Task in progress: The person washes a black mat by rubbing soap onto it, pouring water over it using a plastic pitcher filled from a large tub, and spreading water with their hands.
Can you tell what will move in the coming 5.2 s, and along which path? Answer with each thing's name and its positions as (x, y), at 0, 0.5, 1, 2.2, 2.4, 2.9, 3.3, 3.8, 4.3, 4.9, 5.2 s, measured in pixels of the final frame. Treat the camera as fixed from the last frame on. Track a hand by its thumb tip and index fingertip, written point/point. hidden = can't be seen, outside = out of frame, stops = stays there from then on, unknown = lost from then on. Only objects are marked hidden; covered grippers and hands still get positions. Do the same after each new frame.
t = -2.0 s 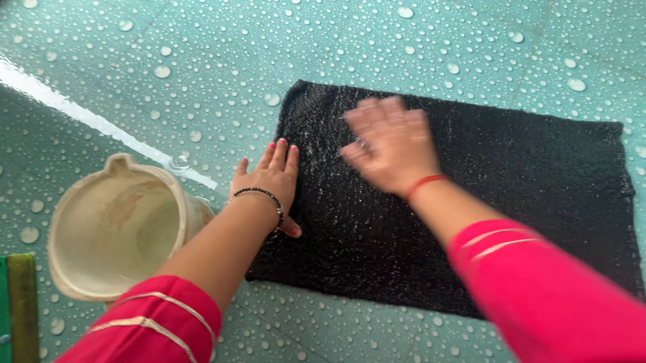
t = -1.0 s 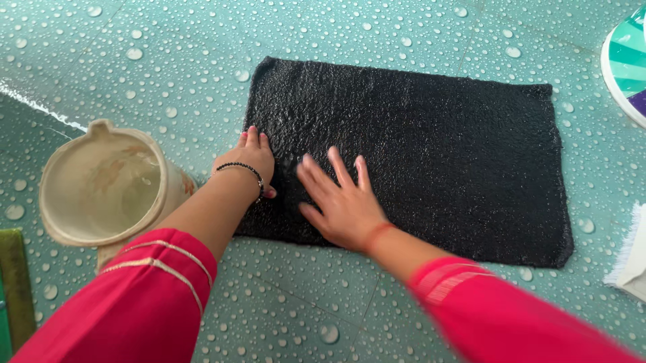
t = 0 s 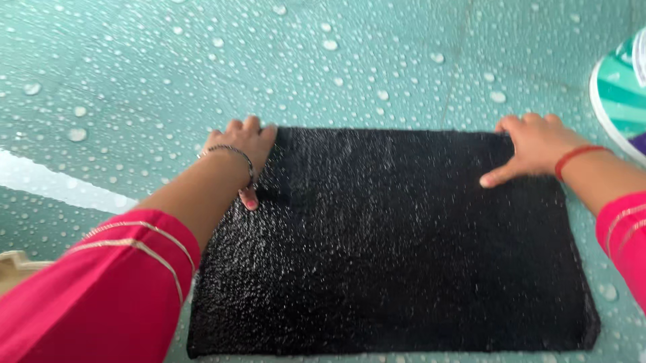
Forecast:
black rectangular mat: (396, 234) (400, 266) (419, 204) (355, 315) stops
cream plastic pitcher: (15, 270) (15, 270) (15, 270) (15, 270) (15, 270) (24, 349) (155, 289) (196, 255) (174, 233) (467, 282) outside
left hand: (251, 211)/(273, 128) (249, 204)/(252, 163) (189, 99)/(203, 67) (78, 236)/(76, 209) outside outside/(47, 284) (146, 241)/(138, 167) (175, 234)/(157, 197) (154, 200)/(116, 145) (392, 240)/(375, 217) (605, 307)/(576, 263)
right hand: (489, 187)/(505, 133) (509, 191)/(514, 159) (624, 86)/(635, 64) (305, 190)/(310, 175) (126, 221)/(154, 189) (146, 250)/(118, 205) (292, 183)/(272, 184) (329, 202)/(326, 212) (298, 187)/(258, 206) (479, 280)/(466, 235) outside

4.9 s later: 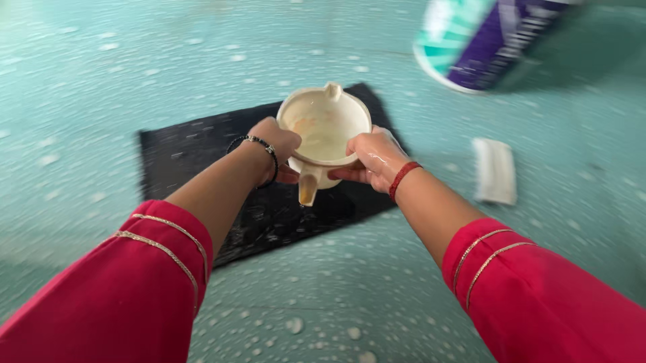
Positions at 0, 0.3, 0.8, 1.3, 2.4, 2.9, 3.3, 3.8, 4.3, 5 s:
cream plastic pitcher: (324, 133) (436, 139) outside outside outside outside outside outside outside (543, 125)
left hand: (296, 140)/(289, 138) (407, 138)/(399, 128) outside/(642, 194) outside outside outside outside outside outside (509, 101)/(494, 77)
right hand: (349, 149)/(344, 135) (467, 166)/(457, 151) outside outside outside outside outside outside outside (630, 155)/(587, 140)

